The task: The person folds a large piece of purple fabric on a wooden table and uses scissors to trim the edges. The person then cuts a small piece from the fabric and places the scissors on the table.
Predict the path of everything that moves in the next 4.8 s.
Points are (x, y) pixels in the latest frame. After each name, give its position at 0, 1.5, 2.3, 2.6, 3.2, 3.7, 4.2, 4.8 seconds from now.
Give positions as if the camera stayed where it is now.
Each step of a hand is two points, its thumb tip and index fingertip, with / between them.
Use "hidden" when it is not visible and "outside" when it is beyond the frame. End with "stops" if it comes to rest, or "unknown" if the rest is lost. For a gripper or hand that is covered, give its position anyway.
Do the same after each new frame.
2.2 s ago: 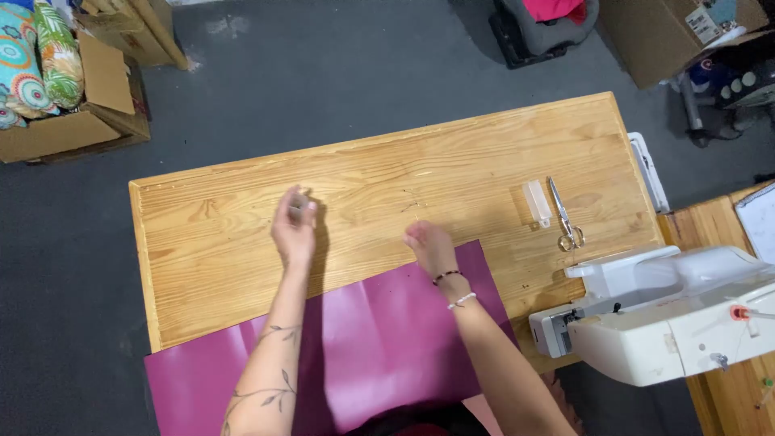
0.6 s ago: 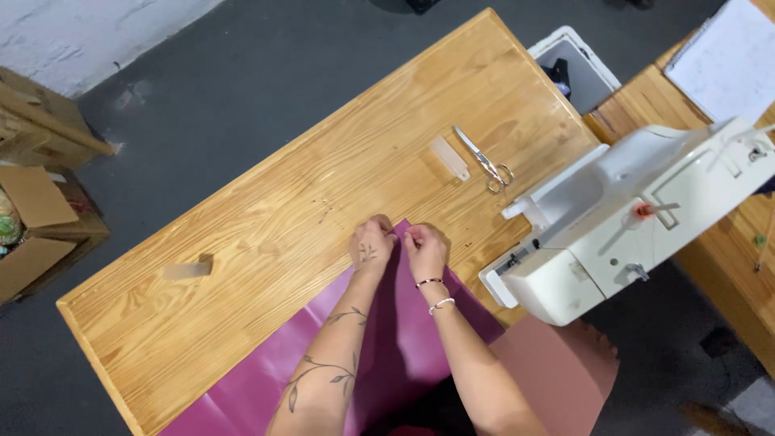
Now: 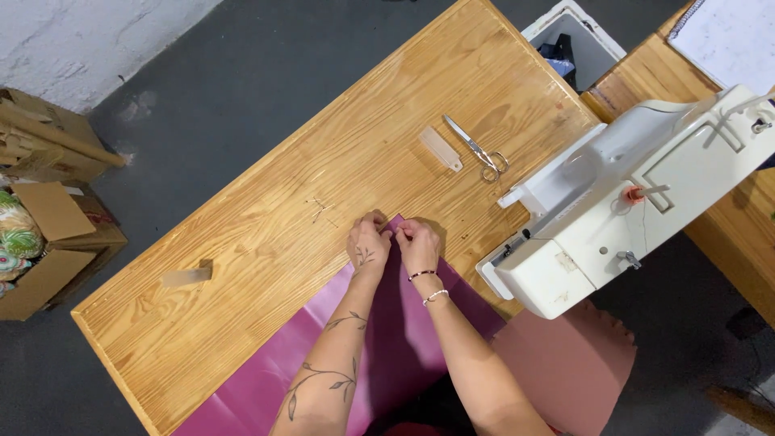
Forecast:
purple fabric sheet: (357, 357) (389, 337) (381, 324) (378, 326) (357, 347) (358, 351) (350, 358) (329, 374)
left hand: (389, 234)/(382, 223) (399, 231)/(391, 221) (387, 236)/(390, 226) (389, 235)/(390, 226) (390, 234)/(393, 224) (390, 234)/(393, 225) (375, 239)/(378, 226) (302, 315)/(298, 308)
right hand: (397, 231)/(398, 228) (401, 218)/(405, 218) (405, 218)/(404, 221) (402, 217)/(402, 218) (397, 225)/(399, 223) (403, 225)/(401, 212) (394, 221)/(396, 218) (401, 215)/(403, 209)

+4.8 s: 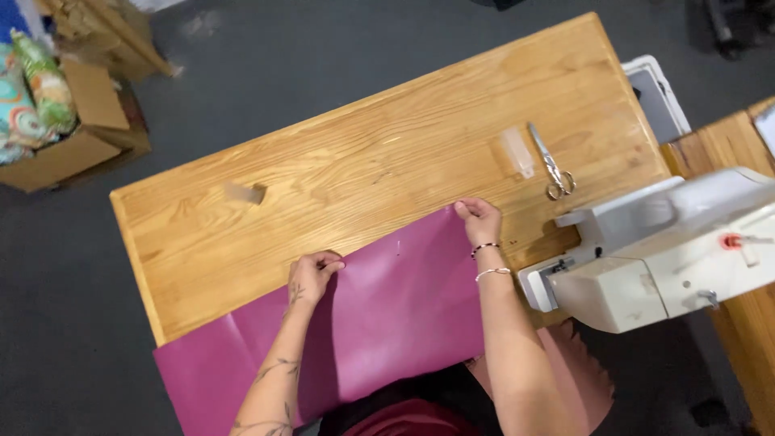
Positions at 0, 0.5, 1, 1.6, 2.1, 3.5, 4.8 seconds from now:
purple fabric sheet: (345, 329) (336, 335) (332, 335) (324, 345) (321, 348) (387, 307) (319, 343)
left hand: (342, 264)/(340, 257) (314, 279)/(313, 272) (316, 277)/(314, 271) (313, 278)/(312, 273) (310, 281)/(310, 274) (310, 276)/(317, 272) (251, 316)/(251, 304)
right hand: (456, 202)/(459, 197) (457, 202)/(461, 199) (399, 255)/(411, 248) (382, 265)/(385, 259) (332, 269)/(328, 267) (325, 277)/(335, 271) (394, 198)/(405, 191)

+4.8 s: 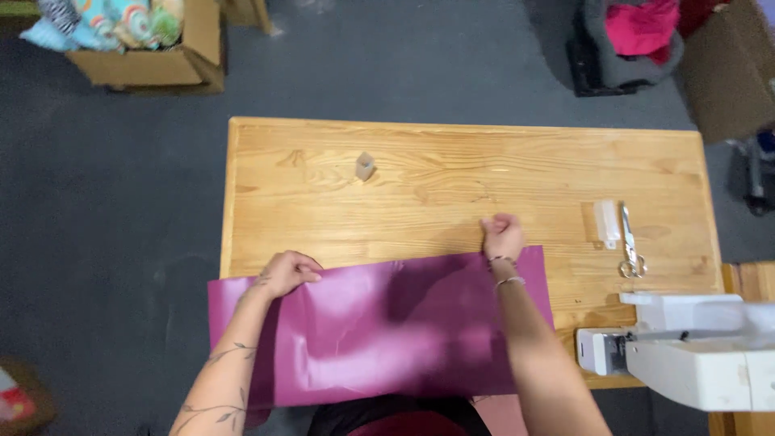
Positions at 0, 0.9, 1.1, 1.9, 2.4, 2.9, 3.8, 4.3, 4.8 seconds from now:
purple fabric sheet: (375, 329) (382, 331) (377, 332) (374, 337) (377, 339) (381, 331) (389, 339) (392, 339) (399, 336)
left hand: (321, 280)/(322, 269) (278, 279)/(277, 271) (275, 279)/(275, 271) (262, 278)/(274, 273) (269, 279)/(280, 277) (274, 274)/(284, 272) (286, 281)/(288, 282) (292, 281)/(292, 284) (303, 276)/(303, 278)
right hand: (481, 222)/(493, 219) (329, 264)/(325, 260) (296, 277)/(295, 273) (282, 281)/(283, 280) (282, 281)/(286, 277) (270, 285)/(297, 270) (466, 290)/(476, 262) (472, 301)/(477, 287) (486, 292)/(491, 286)

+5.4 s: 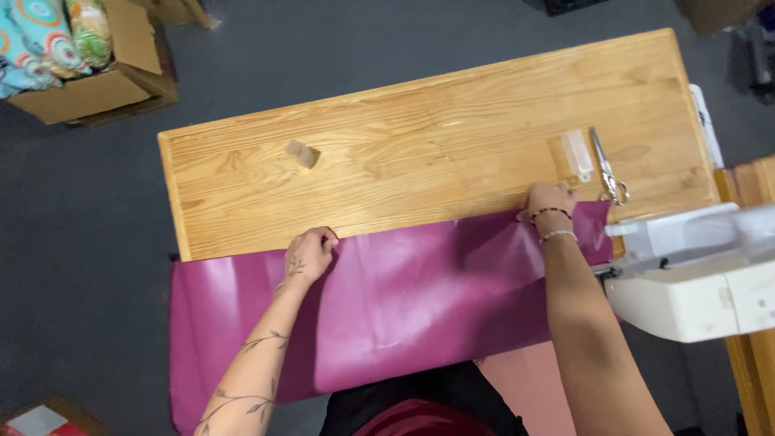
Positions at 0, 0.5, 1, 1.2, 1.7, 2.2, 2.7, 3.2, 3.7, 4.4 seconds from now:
purple fabric sheet: (381, 305) (384, 305) (365, 303) (364, 308) (346, 310) (344, 305) (336, 306) (340, 307) (317, 311) (355, 323)
left hand: (336, 242)/(336, 244) (260, 264)/(258, 258) (211, 267)/(207, 265) (205, 267)/(204, 268) (202, 263)/(204, 269) (196, 261)/(201, 273) (189, 267)/(202, 264) (195, 267)/(208, 262) (174, 277)/(181, 264) (193, 285)/(196, 282)
right hand: (527, 205)/(522, 210) (506, 196)/(505, 197) (459, 159)/(466, 157) (464, 159)/(468, 161) (268, 251)/(271, 246) (235, 268)/(234, 263) (223, 265)/(222, 262) (226, 263)/(235, 253) (191, 287)/(204, 266) (282, 331)/(284, 325)

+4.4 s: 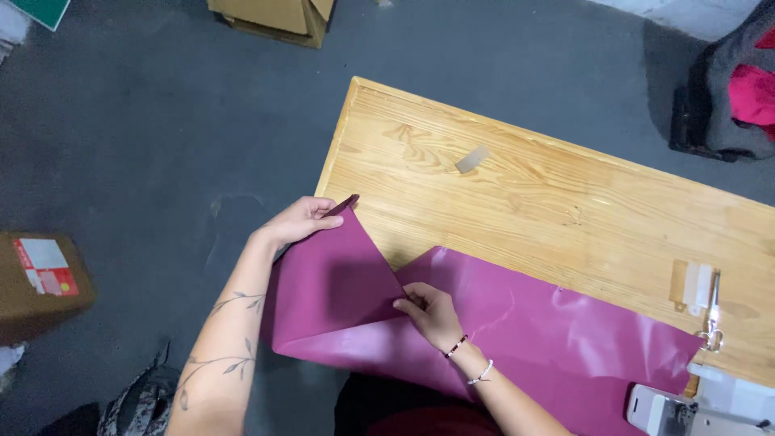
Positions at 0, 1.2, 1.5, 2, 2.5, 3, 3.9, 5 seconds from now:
purple fabric sheet: (472, 333) (466, 367) (484, 356) (493, 348) (472, 341) (457, 354) (431, 363) (435, 371)
left hand: (344, 223)/(345, 222) (282, 243)/(285, 238) (284, 251)/(289, 245) (287, 266)/(282, 254) (262, 270)/(265, 266) (224, 298)/(228, 289) (197, 299)/(198, 287) (209, 290)/(215, 283)
right hand: (395, 304)/(397, 299) (383, 305)/(384, 302) (385, 303)/(387, 297) (567, 234)/(566, 227) (575, 235)/(569, 227) (549, 237)/(554, 235) (343, 284)/(342, 289) (351, 287)/(350, 291)

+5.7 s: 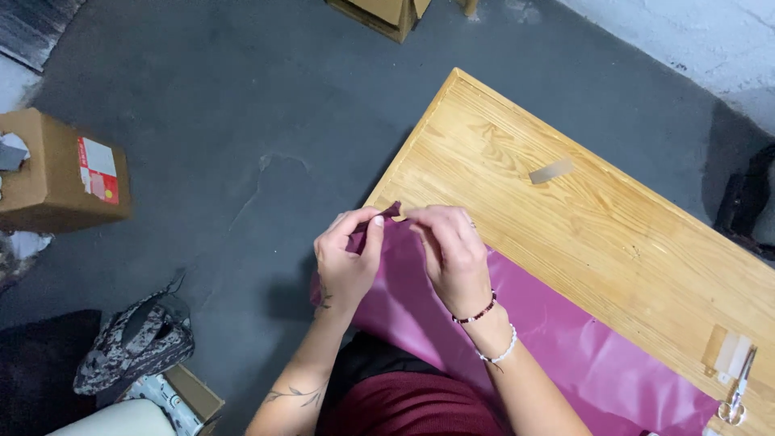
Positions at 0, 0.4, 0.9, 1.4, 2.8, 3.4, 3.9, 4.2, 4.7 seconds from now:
left hand: (376, 218)/(382, 214) (384, 221)/(388, 219) (385, 221)/(389, 218) (386, 222)/(389, 217) (385, 221)/(387, 215) (395, 223)/(390, 218) (400, 226)/(397, 218) (389, 222)/(397, 219) (385, 220)/(398, 220)
right hand: (410, 223)/(406, 216) (410, 215)/(421, 212) (410, 214)/(421, 221) (412, 212)/(419, 226) (408, 221)/(412, 221) (405, 223)/(407, 228) (418, 216)/(418, 210) (415, 216)/(418, 207) (412, 216)/(413, 215)

